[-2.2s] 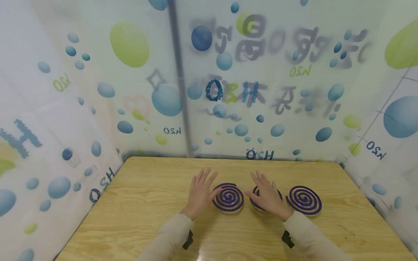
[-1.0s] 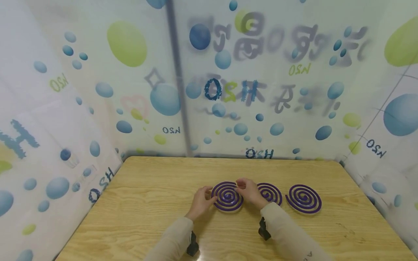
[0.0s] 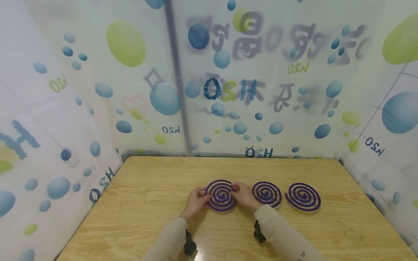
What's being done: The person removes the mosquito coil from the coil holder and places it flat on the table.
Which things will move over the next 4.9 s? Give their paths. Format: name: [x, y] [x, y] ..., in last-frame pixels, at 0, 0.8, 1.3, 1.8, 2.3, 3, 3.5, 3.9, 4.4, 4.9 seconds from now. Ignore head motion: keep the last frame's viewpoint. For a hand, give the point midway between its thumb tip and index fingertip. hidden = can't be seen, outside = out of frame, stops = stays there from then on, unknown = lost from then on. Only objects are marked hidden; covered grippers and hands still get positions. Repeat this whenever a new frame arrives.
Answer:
purple spiral mosquito coil: [221, 196] [221, 195] [220, 193] [221, 188] [223, 178] [218, 173] [220, 177] [223, 177] stops
left hand: [205, 193] [206, 193] [204, 190] [206, 183] [204, 178] [201, 176] [205, 181] [208, 181] stops
right hand: [228, 190] [228, 190] [228, 188] [230, 183] [232, 173] [228, 173] [230, 177] stops

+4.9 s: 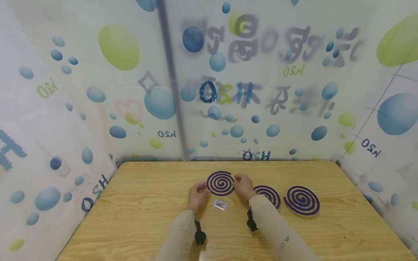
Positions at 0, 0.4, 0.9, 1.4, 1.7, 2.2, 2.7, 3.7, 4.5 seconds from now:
purple spiral mosquito coil: [265, 198] [265, 198] [265, 198] [265, 198] [265, 198] [265, 199] [261, 199] [255, 198] [255, 195]
left hand: [204, 188] [205, 185] [220, 184] [240, 195] [243, 196] [246, 201] [243, 201] [238, 196] [238, 195]
right hand: [231, 180] [233, 177] [248, 176] [268, 179] [269, 183] [266, 188] [263, 188] [258, 189] [259, 186]

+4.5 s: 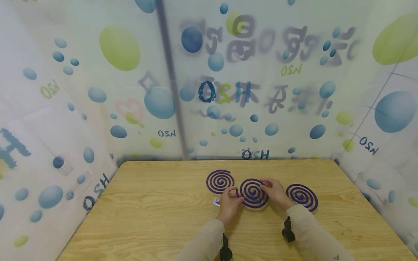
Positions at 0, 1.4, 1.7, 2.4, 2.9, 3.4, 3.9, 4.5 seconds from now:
purple spiral mosquito coil: [253, 193] [222, 183] [212, 181] [196, 180] [192, 183] stops
left hand: [237, 193] [205, 179] [194, 179] [179, 184] [176, 188] [176, 187] [175, 189] [178, 184]
right hand: [258, 184] [232, 178] [222, 177] [206, 179] [201, 182] [200, 185] [200, 186] [205, 182]

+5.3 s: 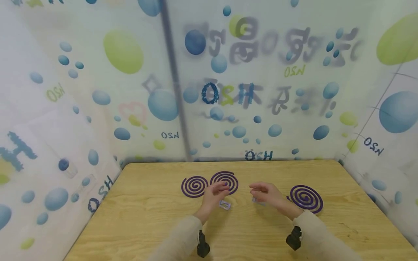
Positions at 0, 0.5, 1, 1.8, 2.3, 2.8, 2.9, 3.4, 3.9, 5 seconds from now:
purple spiral mosquito coil: [305, 199] [305, 199] [305, 199] [306, 199] [305, 199] [304, 199] [304, 199] [294, 199] [287, 199] [284, 201]
left hand: [224, 187] [253, 188] [274, 197] [286, 196] [288, 199] [286, 200] [285, 200] [275, 197] [269, 198] unknown
right hand: [248, 189] [279, 180] [308, 179] [308, 189] [307, 191] [306, 191] [305, 191] [297, 192] [291, 192] [288, 194]

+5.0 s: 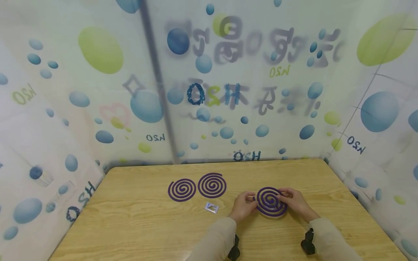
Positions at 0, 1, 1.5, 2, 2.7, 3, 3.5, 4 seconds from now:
purple spiral mosquito coil: [271, 202] [272, 199] [266, 190] [254, 180] [243, 179] [242, 181] stops
right hand: [275, 195] [277, 191] [274, 182] [262, 173] [252, 174] [250, 177] [251, 181] [251, 184]

